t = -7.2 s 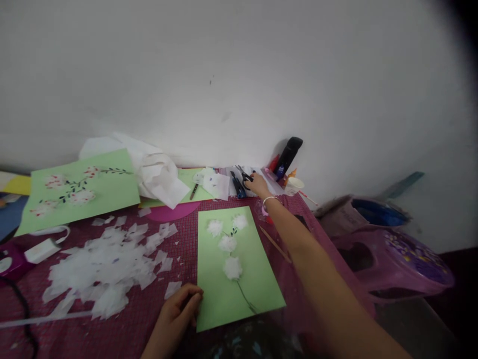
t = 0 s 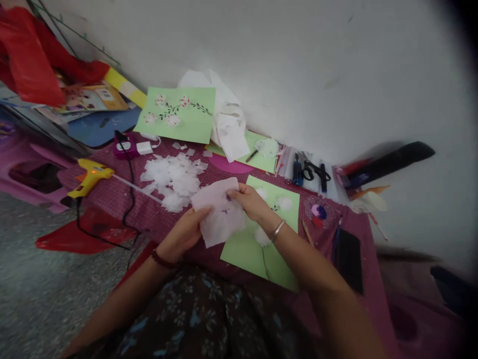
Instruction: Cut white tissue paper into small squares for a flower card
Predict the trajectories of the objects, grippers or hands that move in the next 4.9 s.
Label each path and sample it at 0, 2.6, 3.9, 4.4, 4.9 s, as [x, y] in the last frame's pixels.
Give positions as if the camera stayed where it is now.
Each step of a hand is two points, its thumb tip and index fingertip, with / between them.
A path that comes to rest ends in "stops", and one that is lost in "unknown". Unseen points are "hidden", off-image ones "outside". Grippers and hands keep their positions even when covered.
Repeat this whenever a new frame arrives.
white tissue paper sheet: [220, 210] [160, 242] hidden [182, 251] [182, 253]
black scissors: [312, 169] [249, 278] [232, 283] stops
left hand: [213, 207]/[217, 201] [175, 248]/[179, 242] unknown
right hand: [224, 192]/[226, 192] [253, 313]/[236, 273] [227, 299]/[217, 276] [231, 296]/[222, 277] [233, 302]/[226, 284]

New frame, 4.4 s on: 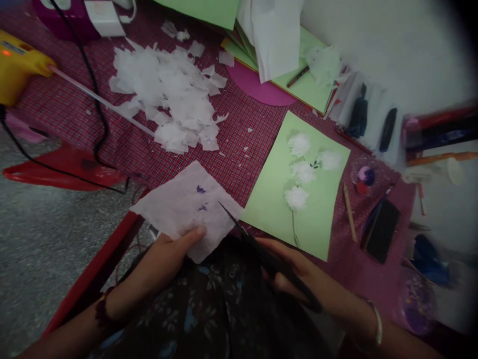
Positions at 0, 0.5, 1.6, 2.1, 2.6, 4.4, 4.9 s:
white tissue paper sheet: [188, 207] [188, 210] [195, 214] [198, 218] [204, 217] hidden [179, 207]
black scissors: [267, 256] [266, 258] [258, 245] [256, 242] [250, 231] [250, 204] [286, 246]
short white tissue strip: hidden hidden hidden hidden hidden [226, 191] [212, 143]
left hand: [202, 230]/[201, 222] [207, 226]/[206, 209] [212, 232]/[213, 216] [210, 233]/[216, 225] [213, 234]/[217, 221] unknown
right hand: [268, 283]/[244, 245] [271, 290]/[246, 250] [258, 263]/[242, 244] [264, 259]/[241, 244] [251, 242]/[244, 250] [244, 214]/[243, 208] [303, 286]/[266, 240]

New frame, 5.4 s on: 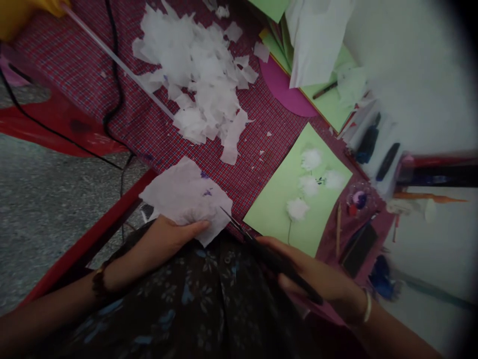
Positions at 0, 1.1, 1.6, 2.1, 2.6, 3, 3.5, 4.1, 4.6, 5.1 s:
white tissue paper sheet: [187, 198] [189, 198] [201, 207] [202, 208] [205, 214] [203, 213] [203, 213] [210, 218] [209, 216] [183, 191]
black scissors: [270, 255] [262, 250] [259, 248] [255, 245] [252, 246] [248, 240] [247, 239] [249, 237] [250, 229] [281, 220]
left hand: [213, 219]/[215, 210] [213, 213]/[215, 208] [218, 221]/[221, 216] [218, 220]/[221, 215] [221, 229]/[225, 220] [222, 230]/[226, 218] [222, 231]/[225, 215] [218, 227]/[227, 225] [218, 227]/[229, 220] [207, 208]/[210, 202]
right hand: [274, 287]/[247, 246] [263, 280]/[244, 245] [264, 276]/[236, 242] [255, 267]/[235, 244] [253, 267]/[230, 238] [252, 264]/[230, 242] [248, 258]/[232, 242] [254, 252]/[238, 248] [251, 242]/[246, 247] [296, 248]/[256, 217]

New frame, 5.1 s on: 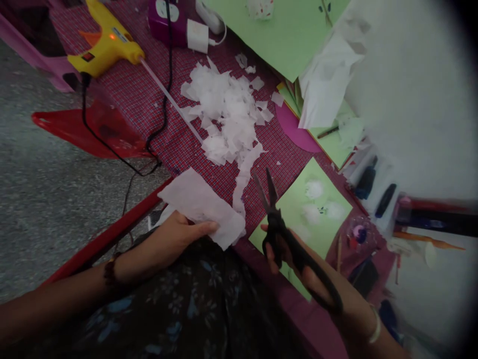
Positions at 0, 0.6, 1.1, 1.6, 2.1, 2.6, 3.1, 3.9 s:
white tissue paper sheet: [202, 204] [202, 206] [198, 204] [202, 210] [202, 212] [208, 212] [216, 223] [217, 242]
black scissors: [288, 242] [270, 278] [263, 271] [260, 269] [254, 266] [259, 269] [254, 271] [255, 267]
left hand: [221, 222]/[223, 217] [221, 226]/[221, 210] [218, 227]/[220, 214] [224, 238]/[230, 222] [224, 239]/[229, 213] [218, 223]/[217, 225] [218, 238]/[226, 234] [213, 219]/[210, 231]
right hand: [301, 269]/[264, 237] [264, 317]/[245, 263] [261, 300]/[243, 264] [254, 307]/[238, 259] [249, 291]/[237, 261] [254, 312]/[239, 263] [249, 304]/[235, 269] [257, 299]/[237, 262]

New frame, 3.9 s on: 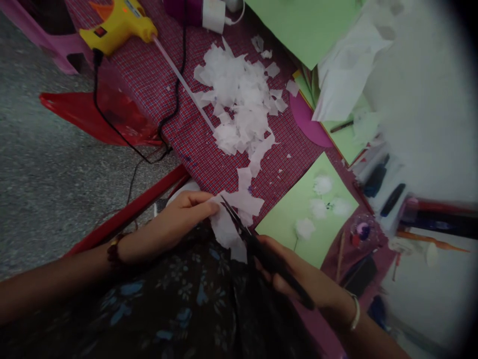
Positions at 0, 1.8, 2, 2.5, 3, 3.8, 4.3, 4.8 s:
white tissue paper sheet: [226, 229] [218, 202] [215, 206] [179, 156] [175, 162] [278, 212] [241, 127] [283, 38]
black scissors: [264, 254] [377, 168] [361, 163] [365, 167] [365, 167] [365, 167] [361, 168] [370, 179]
long white tissue strip: hidden [243, 191] [243, 191] [227, 185] [316, 151] [311, 170] stops
left hand: [223, 207]/[220, 219] [241, 160]/[227, 171] [237, 153]/[225, 177] [185, 108]/[176, 129] [169, 105]/[174, 131] [277, 212]/[258, 207] [264, 107]/[236, 122] [298, 45]/[267, 70]
right hand: [267, 283]/[244, 249] [362, 183]/[371, 175] [361, 175]/[369, 168] [225, 205]/[231, 193] [311, 145]/[308, 156] [293, 216]/[295, 217] [353, 176]/[367, 175] [365, 173]/[380, 146]

